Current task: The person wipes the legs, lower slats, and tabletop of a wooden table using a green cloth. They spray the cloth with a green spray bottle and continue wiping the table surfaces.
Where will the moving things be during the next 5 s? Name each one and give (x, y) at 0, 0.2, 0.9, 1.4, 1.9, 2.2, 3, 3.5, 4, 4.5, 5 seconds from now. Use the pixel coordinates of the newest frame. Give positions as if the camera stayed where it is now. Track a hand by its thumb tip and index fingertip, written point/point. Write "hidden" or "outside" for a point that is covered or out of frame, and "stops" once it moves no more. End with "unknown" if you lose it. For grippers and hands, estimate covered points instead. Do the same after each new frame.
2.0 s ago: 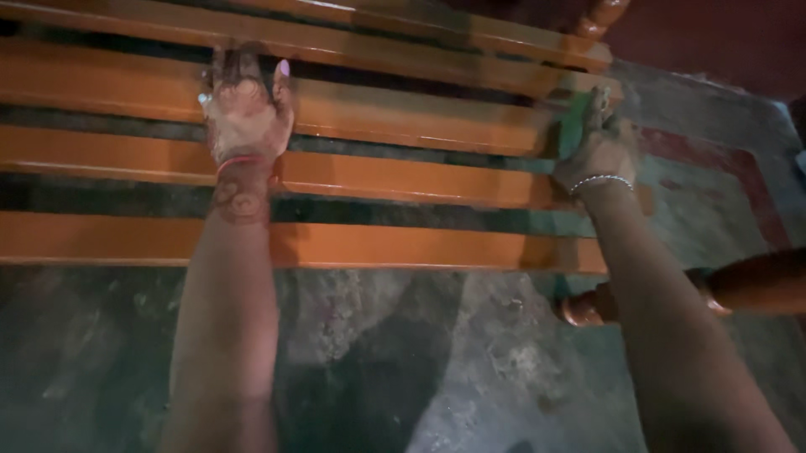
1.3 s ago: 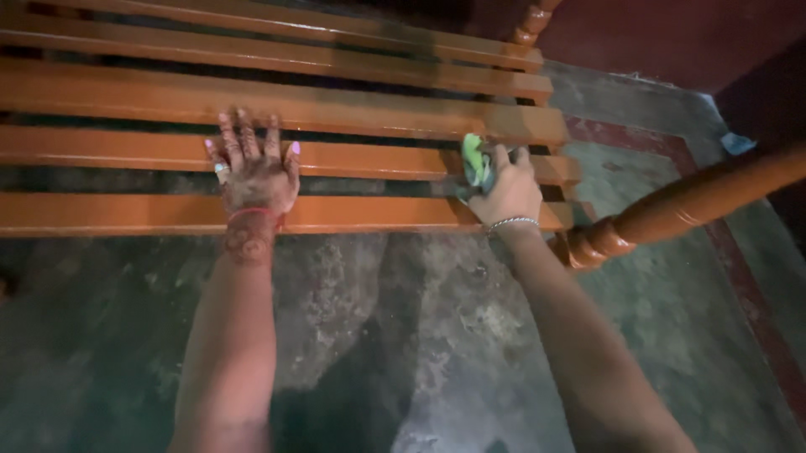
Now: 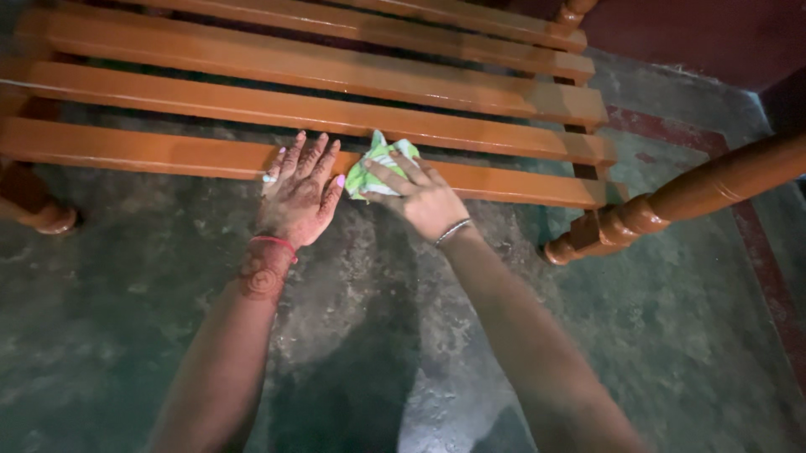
green and white cloth: (382, 170) (399, 170) (478, 179) (547, 183) (572, 196) (515, 223) (331, 207) (313, 183) (249, 170) (171, 157) (115, 154)
left hand: (341, 183)/(332, 142) (346, 186)/(334, 141) (351, 193)/(334, 147) (350, 190)/(331, 143) (351, 207)/(325, 150) (369, 233)/(340, 183) (355, 235)/(381, 207) (343, 210)/(359, 183) (272, 197)/(289, 170) (198, 188)/(213, 160) (145, 178)/(155, 147)
right hand: (394, 202)/(367, 192) (412, 204)/(386, 194) (488, 216)/(465, 202) (561, 225)/(536, 208) (571, 229)/(566, 203) (520, 223)/(531, 193) (404, 173)/(400, 146) (403, 214)/(384, 147) (356, 194)/(358, 127) (292, 216)/(267, 119) (293, 214)/(266, 120)

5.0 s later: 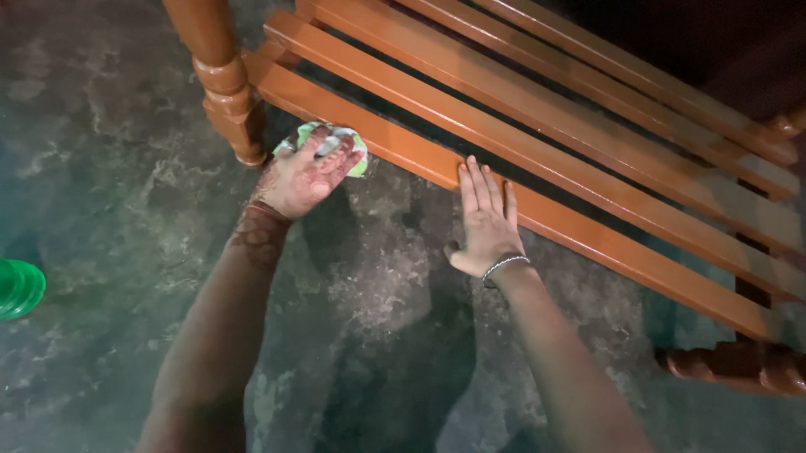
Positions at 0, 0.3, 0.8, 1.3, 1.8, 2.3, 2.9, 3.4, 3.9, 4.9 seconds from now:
green and white cloth: (325, 148) (280, 129) (291, 157) (426, 137) outside outside hidden hidden hidden hidden
left hand: (338, 176)/(357, 152) (289, 149)/(309, 126) (293, 146)/(287, 119) (431, 97)/(418, 67) outside outside unknown
right hand: (449, 253)/(465, 164) (452, 254)/(465, 163) (455, 267)/(463, 179) (513, 279)/(528, 197) outside outside unknown

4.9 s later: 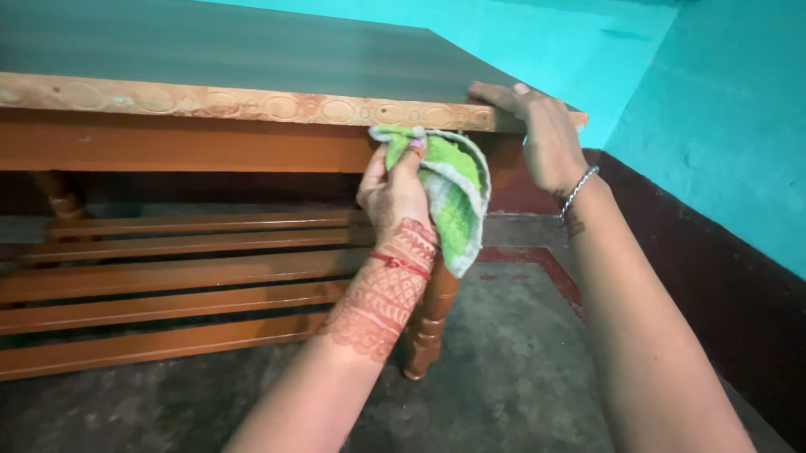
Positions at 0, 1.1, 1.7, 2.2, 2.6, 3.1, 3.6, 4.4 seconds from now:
green and white cloth: (446, 186) (500, 238) (541, 207) (477, 192) (411, 186) (282, 184) (144, 189) outside
left hand: (413, 144)/(407, 132) (488, 198)/(487, 190) (512, 165)/(520, 167) (448, 153)/(452, 142) (374, 147)/(380, 140) (242, 145)/(257, 135) (78, 144)/(100, 130) outside
right hand: (524, 86)/(477, 90) (530, 97)/(479, 91) (538, 86)/(471, 104) (545, 85)/(482, 103) (504, 62)/(483, 102) (246, 66)/(280, 103) (40, 23)/(138, 79) outside

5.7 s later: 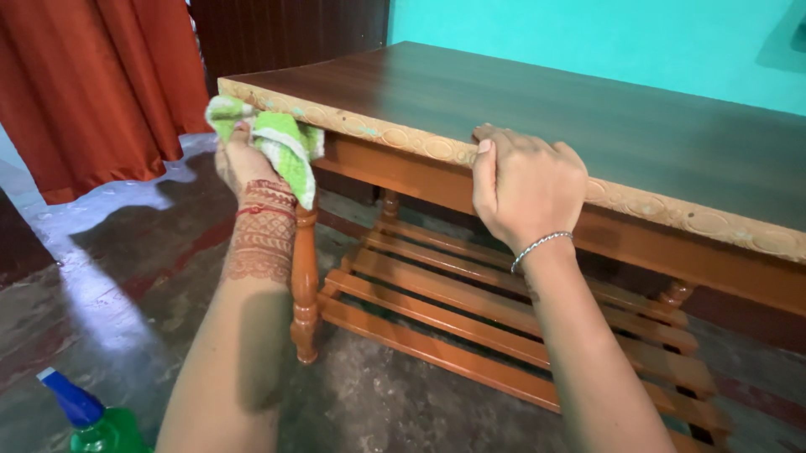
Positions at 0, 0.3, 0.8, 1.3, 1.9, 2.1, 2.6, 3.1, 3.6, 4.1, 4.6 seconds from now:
green and white cloth: (277, 145) (263, 133) (312, 88) (233, 71) (270, 116) (256, 138) (357, 125) (497, 160) (595, 156) (679, 192) outside
left hand: (241, 126)/(241, 119) (260, 114)/(217, 104) (331, 95)/(315, 60) (239, 54)/(201, 30) (253, 83)/(217, 57) (236, 115)/(209, 83) (371, 131)/(337, 90) (508, 164)/(501, 129) (518, 124)/(523, 97) (513, 143)/(506, 129) (665, 177)/(656, 107)
right hand: (490, 139)/(479, 142) (491, 139)/(480, 140) (488, 144)/(476, 144) (489, 147)/(478, 145) (497, 144)/(486, 144) (499, 145)/(490, 146) (502, 160)/(501, 124) (523, 184)/(534, 130) (537, 204)/(532, 160) (638, 220)/(610, 186) outside/(800, 231)

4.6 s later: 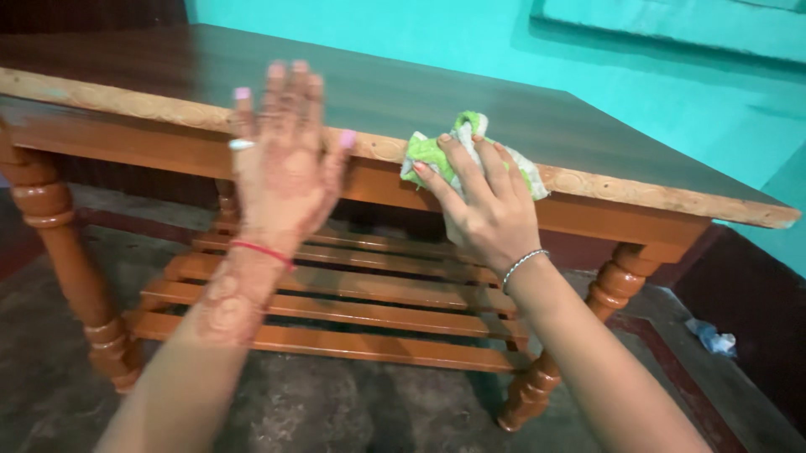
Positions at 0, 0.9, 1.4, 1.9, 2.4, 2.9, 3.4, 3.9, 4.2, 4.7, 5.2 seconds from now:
green and white cloth: (471, 157) (695, 183) (744, 214) (542, 223) (189, 241) outside outside outside outside outside outside
left hand: (344, 135)/(313, 75) (378, 136)/(373, 143) (375, 133)/(363, 131) (341, 220)/(336, 142) (13, 308)/outside outside outside outside outside outside outside
right hand: (446, 188)/(418, 162) (659, 223)/(659, 187) (695, 247)/(718, 201) (514, 253)/(516, 215) (191, 275)/(152, 245) (2, 351)/outside outside (2, 396)/outside (6, 323)/outside outside outside

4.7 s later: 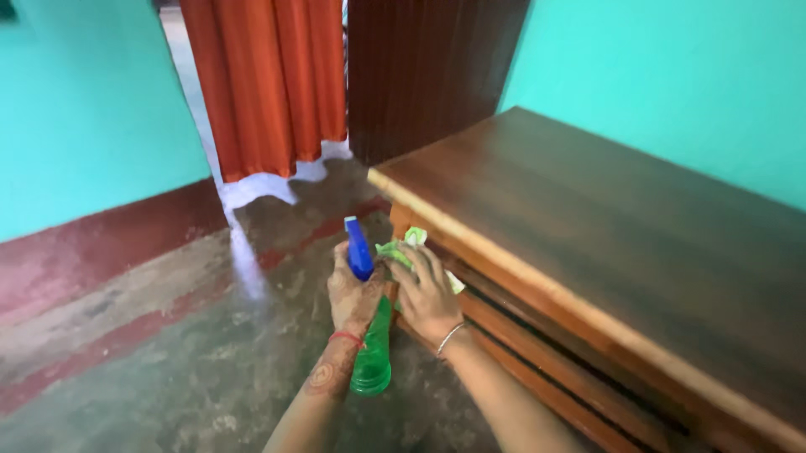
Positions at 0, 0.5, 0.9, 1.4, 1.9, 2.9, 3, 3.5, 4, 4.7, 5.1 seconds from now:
green and white cloth: (409, 254) (421, 133) (446, 56) (481, 64) (476, 86) (429, 51) (434, 50) (449, 44) (460, 42) (512, 47) (578, 71)
green spray bottle with blue nozzle: (371, 321) (349, 194) (290, 103) (294, 56) (291, 106) (284, 66) (297, 64) (320, 52) (322, 45) (393, 59) (461, 86)
left hand: (378, 261)/(358, 244) (379, 150)/(360, 135) (387, 66)/(351, 59) (403, 37)/(365, 11) (393, 66)/(359, 58) (376, 61)/(358, 53) (383, 60)/(365, 52) (405, 45)/(390, 42) (403, 41)/(393, 38) (450, 49)/(441, 50) (510, 67)/(506, 68)
right hand: (404, 287)/(394, 261) (410, 169)/(395, 127) (433, 98)/(410, 38) (470, 85)/(453, 13) (463, 112)/(453, 53) (426, 69)/(420, 28) (432, 67)/(425, 27) (445, 60)/(441, 20) (450, 56)/(458, 15) (509, 57)/(513, 27) (574, 77)/(585, 51)

